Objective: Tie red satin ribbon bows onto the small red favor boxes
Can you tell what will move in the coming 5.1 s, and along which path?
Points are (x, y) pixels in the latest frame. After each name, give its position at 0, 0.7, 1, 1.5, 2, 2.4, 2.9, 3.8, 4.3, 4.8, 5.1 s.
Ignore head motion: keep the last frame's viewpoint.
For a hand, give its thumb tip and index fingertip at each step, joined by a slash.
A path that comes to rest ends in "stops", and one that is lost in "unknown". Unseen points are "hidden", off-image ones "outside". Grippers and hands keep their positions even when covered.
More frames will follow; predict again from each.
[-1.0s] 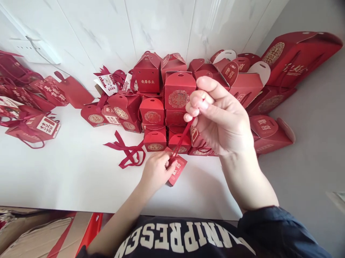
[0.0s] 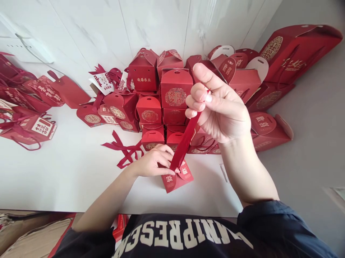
red satin ribbon: (184, 143) (202, 155) (196, 151) (190, 150) (174, 155) (175, 157) (191, 170) (197, 161) (179, 154) (178, 157) (176, 158)
left hand: (175, 173)/(181, 173) (177, 172)/(177, 171) (178, 172)/(178, 173) (180, 174)/(181, 173) (179, 173)/(180, 171) (180, 173)/(180, 173) (183, 171)/(182, 173) (182, 171)/(183, 172) stops
right hand: (196, 89)/(196, 69) (243, 132)/(248, 113) (223, 124)/(222, 111) (207, 129)/(213, 112) (186, 146)/(188, 153) (181, 159)/(185, 161) (193, 172)/(202, 181) (207, 153)/(211, 162) (188, 151)/(192, 151) (184, 165)/(179, 168) (181, 158)/(174, 156)

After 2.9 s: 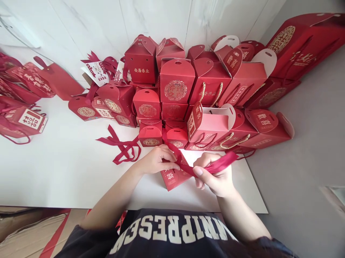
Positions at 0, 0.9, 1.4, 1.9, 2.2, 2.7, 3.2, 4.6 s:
red satin ribbon: (190, 168) (196, 159) (177, 151) (176, 154) (174, 155) (171, 153) (183, 144) (199, 146)
right hand: (192, 171)/(201, 180) (207, 151)/(211, 160) (187, 148)/(191, 148) (182, 162)/(177, 166) (179, 155)/(172, 153) (169, 152)/(169, 156) (190, 126)/(189, 127) (225, 116)/(229, 125)

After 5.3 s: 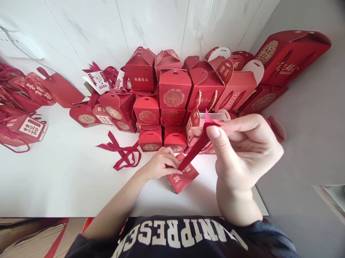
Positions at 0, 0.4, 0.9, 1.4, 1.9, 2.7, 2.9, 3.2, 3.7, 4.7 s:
small red favor box with gold characters: (181, 174) (174, 174) (169, 176) (170, 176) (169, 177) (170, 176) (168, 177) (168, 180) (172, 176) (164, 173)
red satin ribbon: (195, 150) (172, 156) (169, 156) (169, 155) (170, 157) (176, 160) (175, 163) (155, 169) (162, 163) (170, 171)
left hand: (183, 174)/(181, 174) (174, 171)/(174, 171) (171, 173)/(167, 175) (172, 173)/(166, 176) (171, 173)/(168, 175) (173, 169)/(170, 173) (174, 169)/(167, 174) (169, 165)/(164, 167) (174, 171)/(168, 176) (167, 165)/(168, 170)
right hand: (211, 127)/(217, 133) (182, 146)/(173, 130) (175, 162)/(168, 152) (168, 149)/(169, 152) (171, 159)/(182, 169) (184, 161)/(189, 171) (176, 169)/(184, 183) (152, 166)/(163, 176) (170, 154)/(175, 167) (182, 194)/(184, 195)

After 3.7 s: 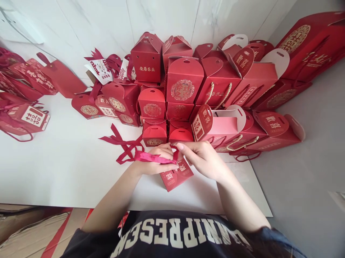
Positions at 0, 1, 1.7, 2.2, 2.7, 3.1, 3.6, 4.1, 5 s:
small red favor box with gold characters: (176, 173) (168, 169) (169, 171) (172, 171) (176, 171) (174, 172) (176, 170) stops
red satin ribbon: (167, 159) (174, 168) (174, 171) (176, 174) (174, 173) (172, 176) (172, 176) (172, 175) (174, 170)
left hand: (179, 168)/(172, 172) (171, 160)/(172, 165) (170, 164)/(174, 168) (176, 169)/(174, 169) (171, 162)/(175, 165) (168, 164)/(176, 163) stops
right hand: (177, 150)/(181, 164) (186, 191)/(188, 192) (179, 177)/(179, 170) (181, 180)/(178, 184) (183, 165)/(175, 152) (179, 165)/(176, 164) (183, 162)/(181, 162) (184, 161)/(180, 160) (188, 158)/(181, 157)

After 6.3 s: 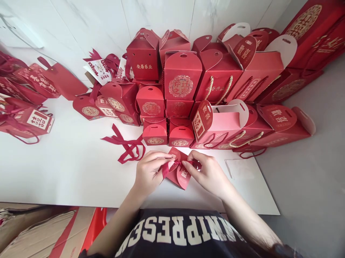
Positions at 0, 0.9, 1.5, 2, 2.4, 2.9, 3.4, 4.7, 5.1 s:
small red favor box with gold characters: (178, 168) (179, 167) (180, 167) (179, 165) (179, 164) (179, 163) (172, 166) (168, 168) (169, 166)
red satin ribbon: (177, 162) (177, 163) (180, 164) (179, 162) (177, 162) (178, 159) (174, 161) (166, 164) (167, 163)
left hand: (170, 164)/(175, 161) (153, 162)/(158, 164) (173, 167)/(162, 173) (167, 163)/(161, 174) (159, 169)/(158, 175) (159, 162)/(156, 164) (165, 155)/(153, 162) (159, 163)/(153, 172) (157, 168)/(151, 172)
right hand: (185, 162)/(191, 168) (194, 159)/(202, 169) (193, 160)/(195, 163) (192, 156)/(198, 163) (192, 157)/(200, 162) (193, 158)/(201, 169) (190, 166)/(200, 178) (178, 166)/(188, 169) (180, 158)/(189, 164)

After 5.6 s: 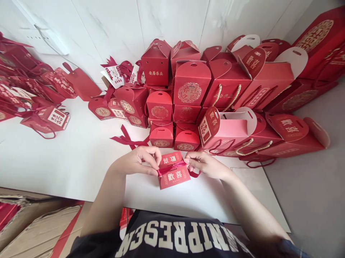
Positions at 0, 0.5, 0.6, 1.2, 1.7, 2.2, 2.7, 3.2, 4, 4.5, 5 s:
red satin ribbon: (172, 167) (177, 161) (176, 160) (176, 163) (173, 160) (173, 161) (170, 159) (172, 158) (171, 159) (174, 161) (175, 158)
left hand: (158, 173)/(159, 173) (173, 169)/(169, 168) (175, 165)/(171, 165) (175, 160)/(175, 161) (175, 164)/(175, 160) (175, 161)/(174, 161) (176, 163)/(172, 158) (174, 159)/(168, 157) (175, 160)/(169, 157) (173, 162)/(175, 160) (170, 158)/(172, 161)
right hand: (185, 160)/(190, 168) (188, 154)/(192, 162) (188, 154)/(191, 162) (193, 168)/(191, 171) (181, 160)/(169, 158) (185, 166)/(172, 159) (176, 156)/(176, 155) (176, 160)/(176, 156) (179, 162)/(173, 164) (179, 162)/(178, 157) (180, 156)/(178, 158)

